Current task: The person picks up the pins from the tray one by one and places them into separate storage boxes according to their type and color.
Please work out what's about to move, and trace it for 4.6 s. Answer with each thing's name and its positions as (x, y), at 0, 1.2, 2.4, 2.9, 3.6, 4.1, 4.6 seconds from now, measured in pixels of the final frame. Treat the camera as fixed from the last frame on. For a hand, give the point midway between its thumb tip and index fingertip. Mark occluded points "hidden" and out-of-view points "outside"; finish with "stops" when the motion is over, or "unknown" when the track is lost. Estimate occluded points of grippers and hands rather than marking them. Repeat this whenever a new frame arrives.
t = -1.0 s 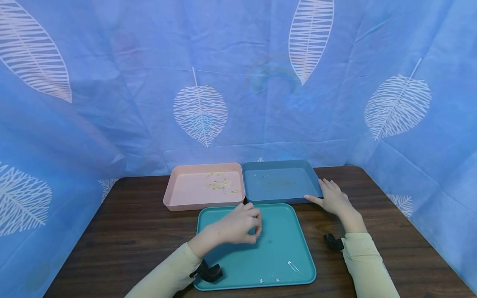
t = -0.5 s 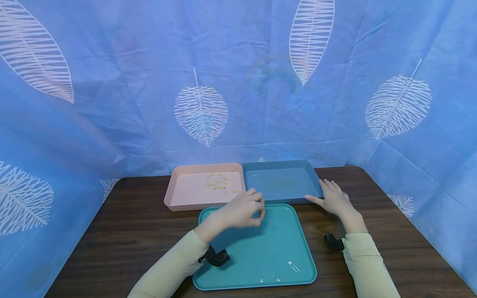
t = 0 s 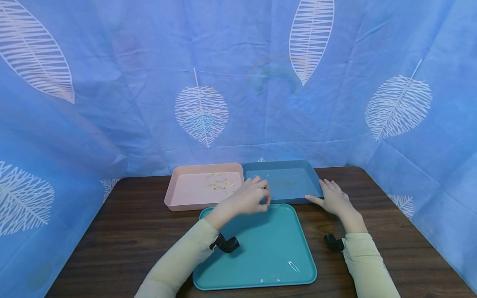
silver safety pin: (271, 208) (282, 183) (281, 174) (283, 175) hidden hidden hidden
left hand: (272, 206) (284, 181) (284, 172) (283, 172) (285, 172) (287, 181) (287, 197)

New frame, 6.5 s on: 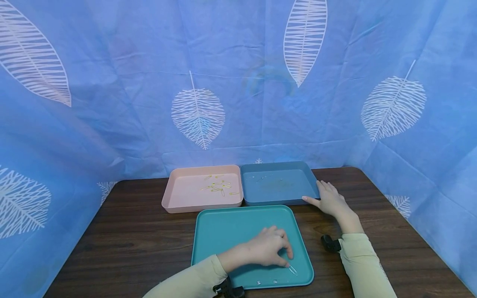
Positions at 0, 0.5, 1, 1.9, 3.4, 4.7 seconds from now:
large silver safety pin: (292, 269) (292, 268) (291, 269) (284, 242) (278, 197) (272, 183)
left hand: (296, 265) (293, 267) (290, 268) (282, 243) (278, 199) (275, 180)

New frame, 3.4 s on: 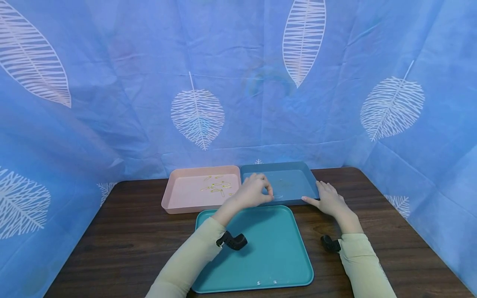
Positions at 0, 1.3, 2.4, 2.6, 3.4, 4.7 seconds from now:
large silver safety pin: (278, 197) (272, 184) (269, 181) (269, 182) (266, 184) hidden
left hand: (277, 199) (275, 181) (271, 180) (271, 180) (269, 181) (264, 211)

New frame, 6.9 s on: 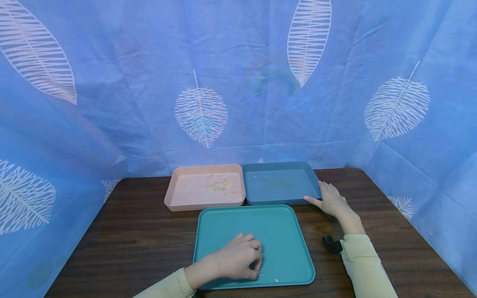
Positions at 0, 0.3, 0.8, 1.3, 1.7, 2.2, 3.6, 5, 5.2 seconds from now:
silver safety pin: (262, 275) (262, 269) (264, 253) (269, 236) (271, 223) (272, 210) (270, 190) (277, 183) hidden
left hand: (261, 274) (261, 268) (263, 252) (269, 235) (272, 222) (272, 209) (271, 190) (281, 182) (281, 184)

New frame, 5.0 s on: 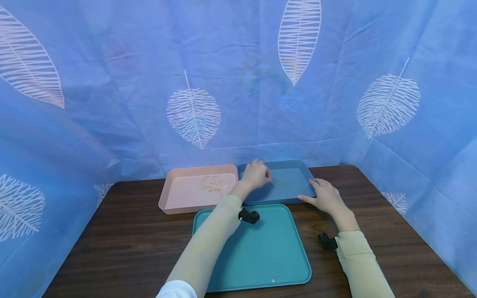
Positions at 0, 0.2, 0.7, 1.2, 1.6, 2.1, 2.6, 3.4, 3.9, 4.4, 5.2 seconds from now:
silver safety pin: (273, 281) (273, 281) (273, 281) (273, 281) (273, 281) (273, 281) (273, 281) (274, 279) (277, 271) (275, 246) (278, 212)
left hand: (276, 181) (276, 183) (274, 193) (271, 218) (273, 240) (277, 263) (278, 277) (277, 279) (274, 270) (273, 246) (276, 212)

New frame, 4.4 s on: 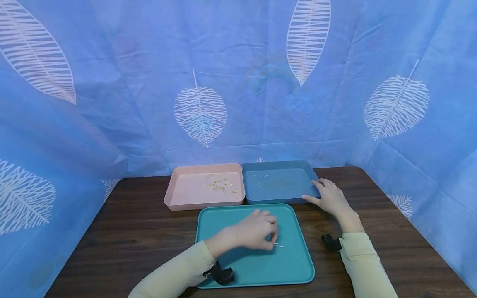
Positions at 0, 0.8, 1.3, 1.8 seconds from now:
silver safety pin: (279, 245) (282, 211) (282, 193) hidden
left hand: (277, 244) (281, 212) (283, 195) unknown

